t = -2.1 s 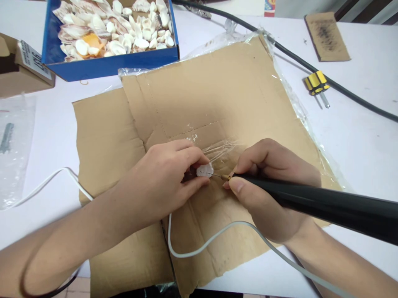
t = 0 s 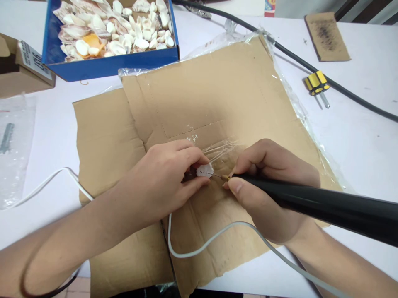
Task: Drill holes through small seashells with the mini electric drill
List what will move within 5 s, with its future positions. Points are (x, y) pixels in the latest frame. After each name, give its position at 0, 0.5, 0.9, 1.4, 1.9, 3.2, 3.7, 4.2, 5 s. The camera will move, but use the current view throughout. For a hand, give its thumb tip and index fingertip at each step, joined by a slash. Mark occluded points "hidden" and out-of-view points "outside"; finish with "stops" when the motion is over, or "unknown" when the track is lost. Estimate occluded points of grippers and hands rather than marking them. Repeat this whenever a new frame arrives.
black mini electric drill with white cord: (317, 204) (344, 190) (364, 178) (326, 175) (318, 187) (308, 195) (308, 195) (312, 198) (313, 198)
left hand: (203, 173)/(204, 170) (203, 176)/(200, 170) (204, 160)/(202, 166) (92, 204)/(96, 209) (202, 184)/(201, 163) (209, 174)/(206, 173) (209, 174)/(206, 173) (209, 172)/(203, 178) (209, 172)/(208, 173)
right hand: (231, 175)/(243, 185) (261, 160)/(280, 165) (267, 152)/(288, 151) (254, 149)/(272, 146) (247, 171)/(259, 173) (231, 174)/(240, 180) stops

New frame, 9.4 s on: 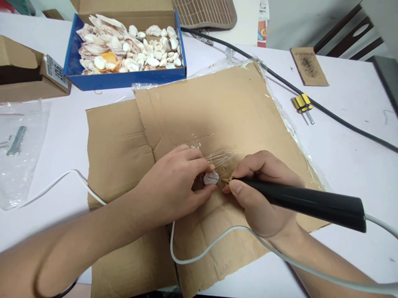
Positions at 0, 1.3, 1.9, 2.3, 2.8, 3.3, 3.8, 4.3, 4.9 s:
black mini electric drill with white cord: (295, 199) (295, 198) (295, 197) (293, 198) (280, 185) (273, 177) (270, 165) (269, 179) (268, 169)
right hand: (229, 179)/(238, 182) (230, 178)/(238, 183) (229, 177)/(236, 182) (224, 177)/(231, 182) (219, 173)/(227, 180) (216, 171)/(225, 177) (216, 183)/(220, 167) (219, 186)/(214, 174) (226, 184)/(223, 165)

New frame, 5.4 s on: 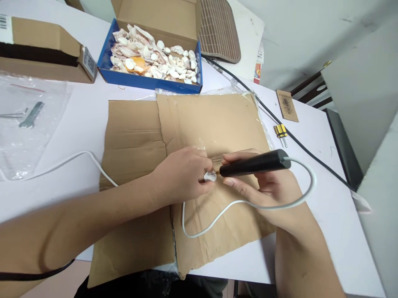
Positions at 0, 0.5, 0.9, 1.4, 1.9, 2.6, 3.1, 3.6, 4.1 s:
black mini electric drill with white cord: (253, 165) (246, 170) (251, 168) (250, 167) (250, 166) (252, 166) (252, 165) (255, 170) (257, 170)
right hand: (222, 179)/(224, 161) (222, 182)/(225, 157) (221, 181)/(224, 167) (220, 180)/(223, 166) (221, 180)/(223, 165) (230, 177)/(229, 165) (230, 174)/(234, 155) (232, 179)/(236, 166) (235, 179)/(244, 156)

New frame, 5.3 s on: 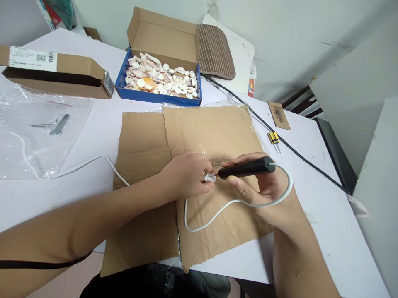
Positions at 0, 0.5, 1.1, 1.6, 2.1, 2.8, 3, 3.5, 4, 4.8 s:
right hand: (224, 178)/(230, 165) (229, 177)/(227, 166) (229, 178)/(227, 166) (229, 177)/(227, 166) (229, 177)/(226, 166) (229, 178)/(227, 166) (229, 177)/(228, 167) (228, 177)/(227, 167) (227, 178)/(223, 167) (227, 179)/(222, 168)

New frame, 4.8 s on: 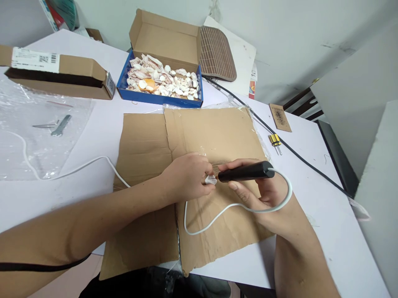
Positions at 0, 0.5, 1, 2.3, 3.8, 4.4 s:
black mini electric drill with white cord: (244, 172) (244, 173) (245, 173) (244, 173) hidden (280, 188)
small white seashell: (211, 180) (211, 180) (211, 180) (211, 180) (210, 178) (209, 169)
left hand: (208, 183)/(201, 183) (208, 183)/(201, 184) (207, 183)/(200, 183) (207, 183)/(200, 183) (209, 183)/(208, 176) (206, 168)/(214, 164)

